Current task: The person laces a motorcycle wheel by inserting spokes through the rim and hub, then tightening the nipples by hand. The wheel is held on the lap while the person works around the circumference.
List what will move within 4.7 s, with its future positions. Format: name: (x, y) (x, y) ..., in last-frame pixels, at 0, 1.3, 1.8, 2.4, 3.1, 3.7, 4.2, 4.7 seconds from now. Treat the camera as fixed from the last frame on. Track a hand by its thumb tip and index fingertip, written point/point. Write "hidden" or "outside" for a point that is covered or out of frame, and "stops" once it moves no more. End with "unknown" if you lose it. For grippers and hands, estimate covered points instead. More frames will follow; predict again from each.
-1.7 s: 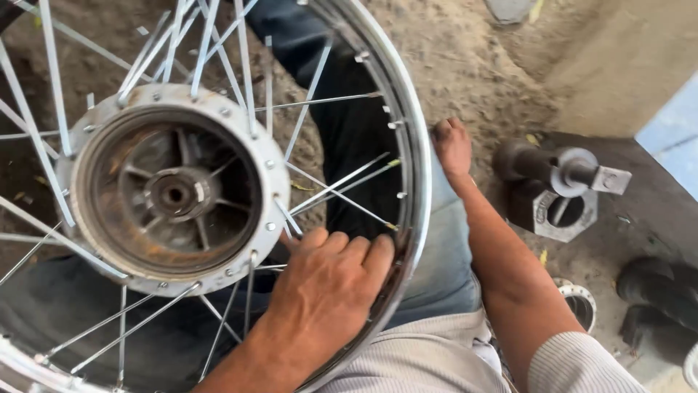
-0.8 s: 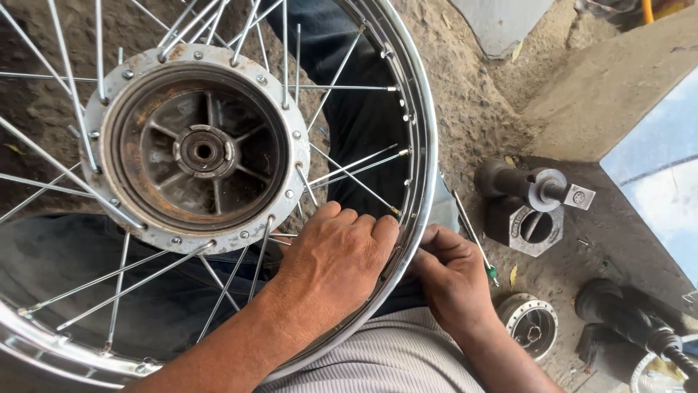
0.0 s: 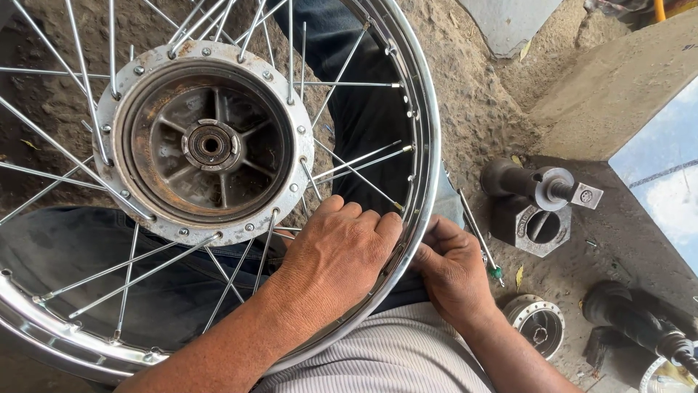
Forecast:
chrome spoked motorcycle wheel: (207, 147) (206, 151) (207, 151) (208, 151) (214, 152) (210, 152) (207, 152) (201, 129)
left hand: (392, 260)/(380, 235) (391, 263)/(376, 245) (383, 256)/(377, 245) (360, 276)/(347, 269) (343, 264)/(339, 274) unknown
right hand: (410, 244)/(404, 231) (402, 250)/(401, 242) (404, 252)/(399, 241) (401, 254)/(401, 247) (430, 158)/(422, 162) (449, 181)/(457, 182) (397, 241)/(392, 227) (395, 237)/(395, 232)

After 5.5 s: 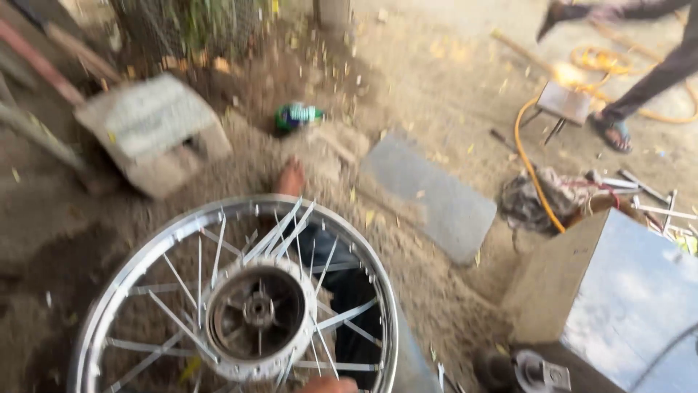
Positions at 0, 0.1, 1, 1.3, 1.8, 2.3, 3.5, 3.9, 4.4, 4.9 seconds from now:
chrome spoked motorcycle wheel: (249, 317) (249, 306) (264, 274) (255, 285) (253, 291) (256, 293) (246, 320) (247, 351) (253, 337) (257, 333)
left hand: outside/(355, 391) (354, 360)/(350, 354) (346, 292)/(338, 286) (371, 327)/(364, 320) (370, 344)/(363, 337) (369, 365)/(364, 359) outside outside outside (322, 276)/(317, 272)
right hand: (439, 347)/(438, 335) (488, 322)/(489, 311) (507, 327)/(512, 315) (491, 298)/(497, 286) (492, 314)/(500, 300) (480, 324)/(491, 306) outside outside (353, 344)/(357, 337) (358, 338)/(362, 327)

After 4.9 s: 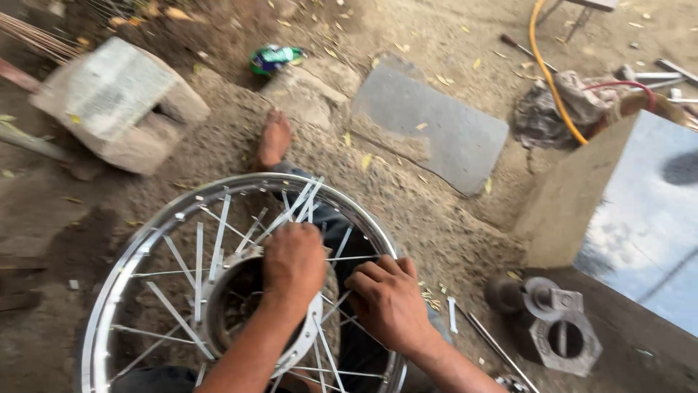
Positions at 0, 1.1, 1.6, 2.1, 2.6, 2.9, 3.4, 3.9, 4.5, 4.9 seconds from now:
left hand: (311, 240)/(306, 236) (358, 306)/(354, 309) (374, 327)/(361, 307) (372, 320)/(351, 323) (376, 311)/(356, 312) (374, 310)/(356, 309) (375, 307)/(375, 309) (388, 320)/(377, 319) (383, 317)/(381, 313) (383, 319)/(378, 318)
right hand: (350, 298)/(351, 288) (453, 267)/(454, 267) (439, 278)/(441, 278) (441, 310)/(443, 303) (409, 322)/(409, 315) (405, 322)/(407, 318) (404, 327)/(406, 314) (399, 324)/(399, 313) (542, 171)/(546, 165) (401, 321)/(399, 307)

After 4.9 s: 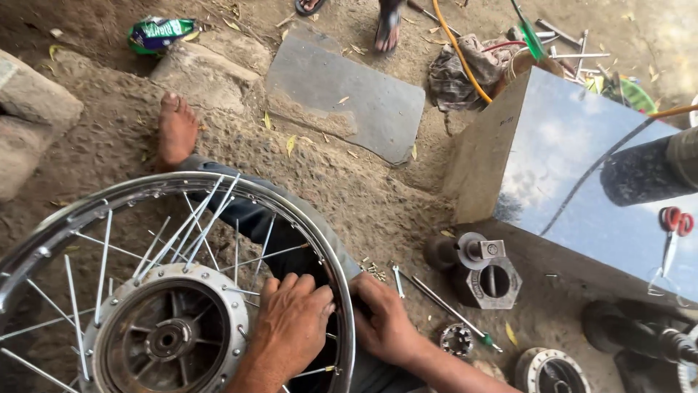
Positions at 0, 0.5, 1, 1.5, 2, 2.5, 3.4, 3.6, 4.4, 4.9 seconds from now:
chrome spoked motorcycle wheel: (169, 322) (171, 324) (167, 335) (189, 312) (216, 313) (222, 313) (165, 340) stops
green-handled screwdriver: (529, 35) (529, 35) (529, 35) (529, 35) (572, 197) (549, 310) (500, 327) stops
left hand: (332, 310)/(326, 310) (330, 315)/(325, 311) (329, 313)/(326, 308) (327, 318)/(327, 302) (320, 321)/(318, 312) (325, 322)/(319, 313) (310, 280)/(310, 279) (313, 282)/(312, 281) stops
right hand: (350, 307)/(346, 293) (347, 322)/(346, 305) (347, 323)/(342, 303) (472, 204)/(456, 197) (559, 212)/(576, 208) (523, 321)/(533, 316) (377, 277)/(381, 273) (379, 262)/(383, 261) (337, 258)/(337, 244) (337, 257)/(341, 246)

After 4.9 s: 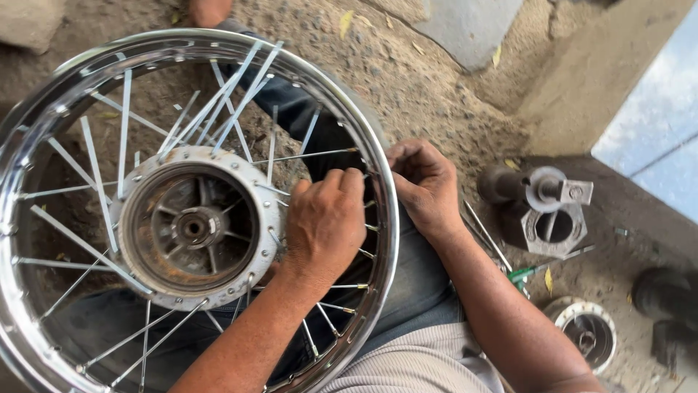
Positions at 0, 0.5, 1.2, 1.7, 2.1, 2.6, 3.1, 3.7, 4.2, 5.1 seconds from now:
chrome spoked motorcycle wheel: (192, 226) (192, 226) (202, 225) (213, 219) (218, 216) (220, 215) (223, 215) (274, 204) (258, 203) (202, 226)
thin metal pick tool: (476, 233) (476, 233) (476, 233) (476, 233) (476, 233) (476, 233) (476, 233) (476, 233) (462, 208) (405, 171)
left hand: (354, 189)/(352, 191) (353, 190)/(351, 189) (354, 183)/(347, 190) (365, 178)/(350, 192) (369, 180)/(353, 188) (373, 181)/(353, 187) (369, 172)/(350, 176) (340, 207)/(361, 187) (335, 211)/(350, 194) (334, 188)/(327, 200)
right hand: (382, 170)/(390, 158) (384, 168)/(392, 154) (387, 165)/(387, 160) (385, 172)/(384, 162) (392, 158)/(392, 152) (390, 160)/(391, 165) (391, 153)/(385, 154) (419, 227)/(419, 224) (461, 234)/(467, 225) (425, 171)/(425, 165)

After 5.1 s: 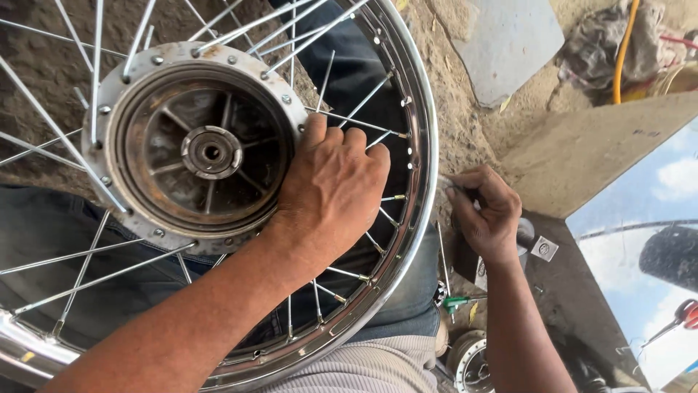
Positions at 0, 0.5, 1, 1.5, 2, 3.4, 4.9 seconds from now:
chrome spoked motorcycle wheel: (207, 153) (210, 152) (213, 152) (210, 156) (209, 159) (224, 154) (219, 145)
thin metal pick tool: (449, 181) (448, 150) (455, 164) hidden hidden hidden hidden
left hand: (368, 170)/(356, 179) (371, 166)/(357, 177) (375, 173)/(359, 177) (377, 173)/(372, 164) (374, 178)/(371, 163) (380, 188)/(377, 193) (368, 183)/(361, 190)
right hand: (449, 187)/(453, 181) (445, 150)/(459, 151) (469, 136)/(465, 159) (448, 145)/(448, 176) (437, 109)/(433, 142) (511, 142)/(506, 169) (453, 159)/(450, 184)

